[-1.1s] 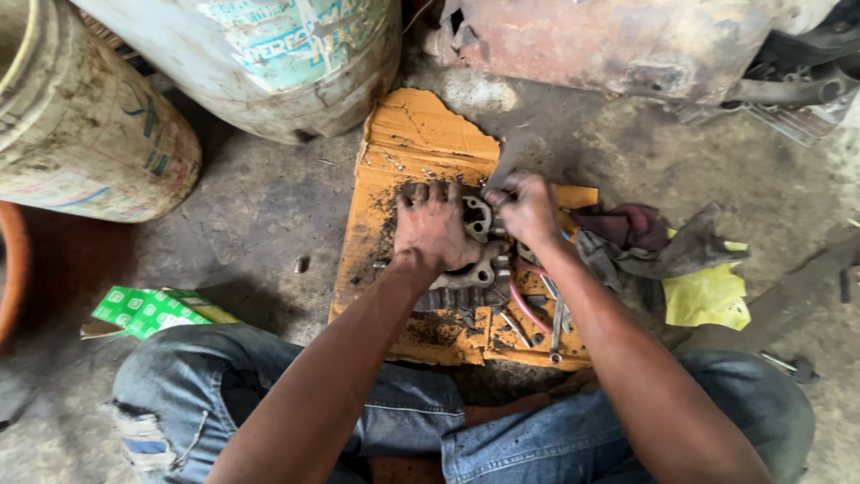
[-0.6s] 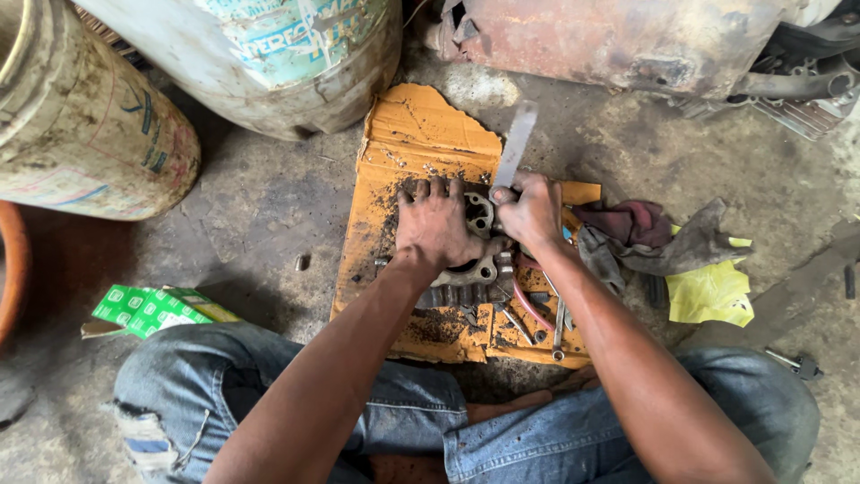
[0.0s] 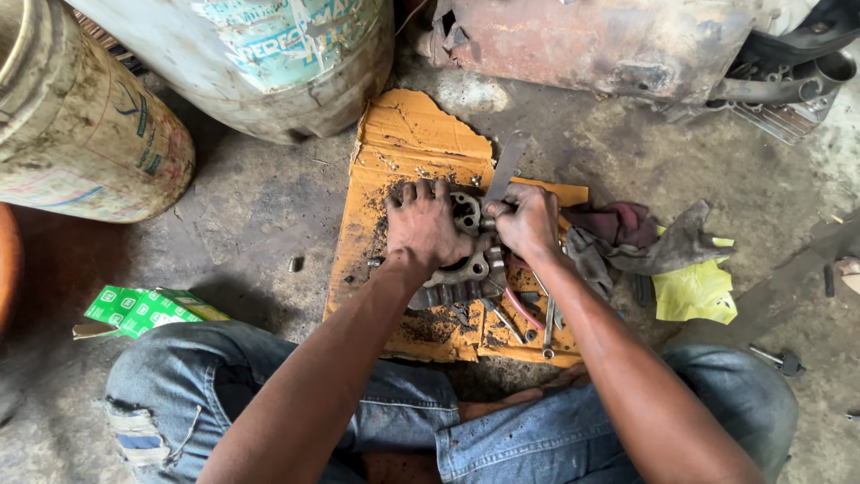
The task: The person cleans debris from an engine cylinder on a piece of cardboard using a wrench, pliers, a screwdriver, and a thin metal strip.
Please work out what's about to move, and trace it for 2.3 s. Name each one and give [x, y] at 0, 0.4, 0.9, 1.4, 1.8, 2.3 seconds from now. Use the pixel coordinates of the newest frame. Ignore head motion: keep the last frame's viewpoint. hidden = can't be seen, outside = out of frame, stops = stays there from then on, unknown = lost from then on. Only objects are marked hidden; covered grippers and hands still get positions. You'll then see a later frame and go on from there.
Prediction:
thin flat metal strip: [504, 172] [512, 191] [512, 184] [511, 183] [517, 180] [525, 173]

